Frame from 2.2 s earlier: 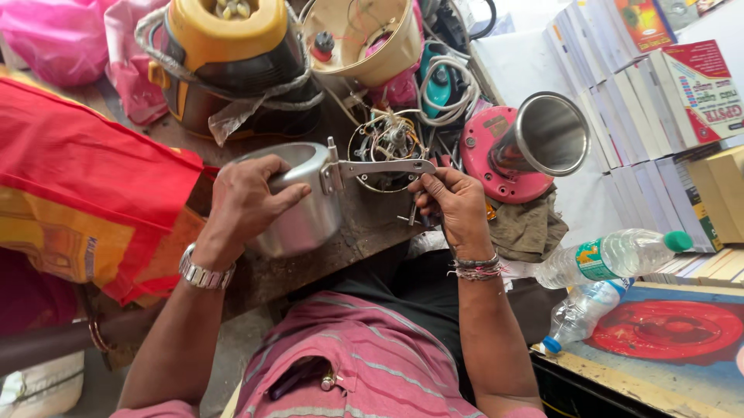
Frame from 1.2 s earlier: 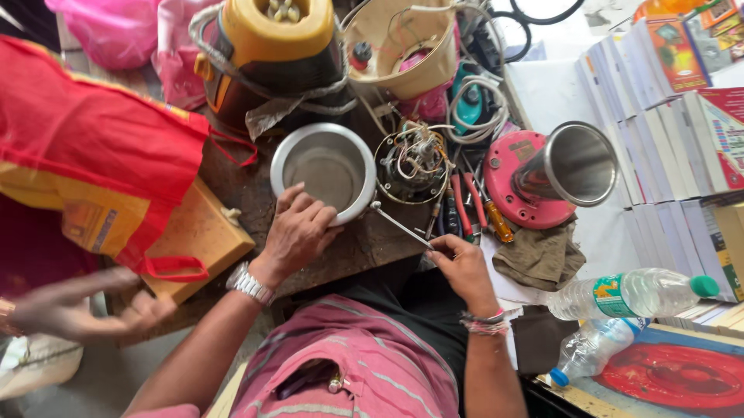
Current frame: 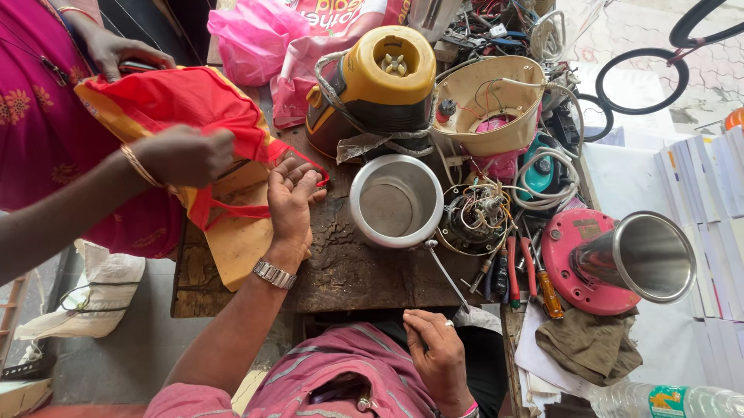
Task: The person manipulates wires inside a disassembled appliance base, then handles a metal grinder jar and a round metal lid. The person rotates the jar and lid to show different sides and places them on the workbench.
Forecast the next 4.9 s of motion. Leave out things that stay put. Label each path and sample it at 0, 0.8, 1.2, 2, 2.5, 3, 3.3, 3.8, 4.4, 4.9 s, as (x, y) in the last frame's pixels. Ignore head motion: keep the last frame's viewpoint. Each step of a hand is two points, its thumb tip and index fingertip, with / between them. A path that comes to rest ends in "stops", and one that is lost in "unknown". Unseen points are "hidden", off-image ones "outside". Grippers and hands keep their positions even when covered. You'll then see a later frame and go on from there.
round metal pressure cooker lid: hidden hidden hidden hidden outside (241, 40) (286, 63) (374, 111) (418, 189) (425, 196)
red and yellow cloth shopping bag: (186, 116) (205, 118) (212, 124) (131, 103) stops
left hand: (314, 158)/(295, 143) (323, 169)/(327, 186) (331, 175)/(330, 182) (330, 173)/(330, 175) (273, 11)/(274, 12) (274, 40)/(243, 9) (326, 109)/(311, 84) (382, 188)/(384, 188) (399, 269)/(408, 258) (369, 193)/(353, 136)
right hand: (406, 324)/(407, 315) (401, 328)/(402, 320) (399, 329)/(400, 321) (398, 331)/(399, 324) (396, 333)/(398, 325) (393, 337)/(394, 328) (392, 337)/(394, 329) (396, 340)/(395, 331) (446, 289)/(457, 248) (450, 272)/(466, 239)

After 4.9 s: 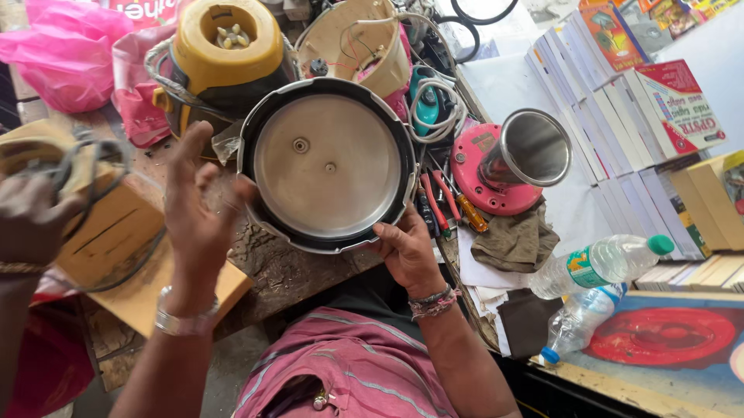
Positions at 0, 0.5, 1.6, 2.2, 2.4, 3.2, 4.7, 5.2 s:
round metal pressure cooker lid: (327, 165) (294, 193) (313, 177) (311, 170) (307, 170) stops
left hand: (254, 184)/(213, 130) (210, 146)/(231, 127) (233, 126)/(247, 117) (224, 129)/(250, 129) (223, 130)/(251, 128) (220, 143)/(235, 130) (221, 142)/(234, 131) (219, 139)/(226, 117)
right hand: (377, 229)/(382, 192) (373, 216)/(395, 174) (387, 191)/(385, 167) (399, 190)/(399, 166) (397, 191)/(397, 164) (408, 178)/(401, 163) (408, 173)/(403, 166) (407, 182)/(396, 169)

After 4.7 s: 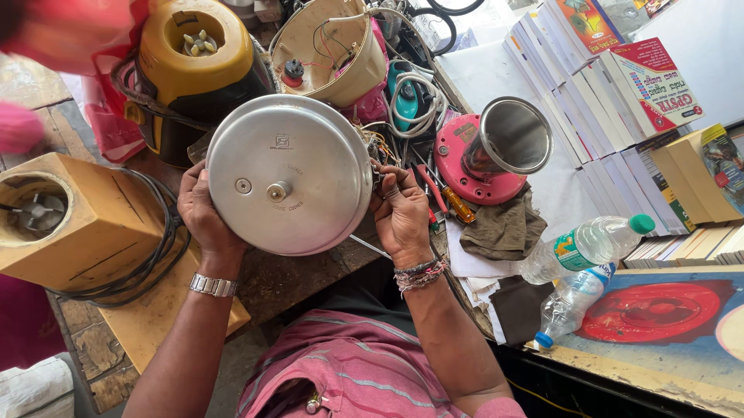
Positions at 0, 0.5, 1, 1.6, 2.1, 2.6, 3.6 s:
round metal pressure cooker lid: (289, 175) (284, 176) (283, 195) (302, 176) (291, 167) (314, 204) (285, 203)
left hand: (196, 151)/(209, 139) (194, 148)/(200, 125) (192, 156)/(227, 151) (237, 202)/(241, 189) (244, 200)/(236, 178) (243, 205)/(225, 216) (231, 177)/(227, 147)
right hand: (391, 169)/(385, 163) (390, 179)/(379, 166) (375, 198)/(378, 172) (403, 171)/(396, 160) (381, 200)/(387, 169) (394, 190)/(404, 184) (359, 226)/(357, 218)

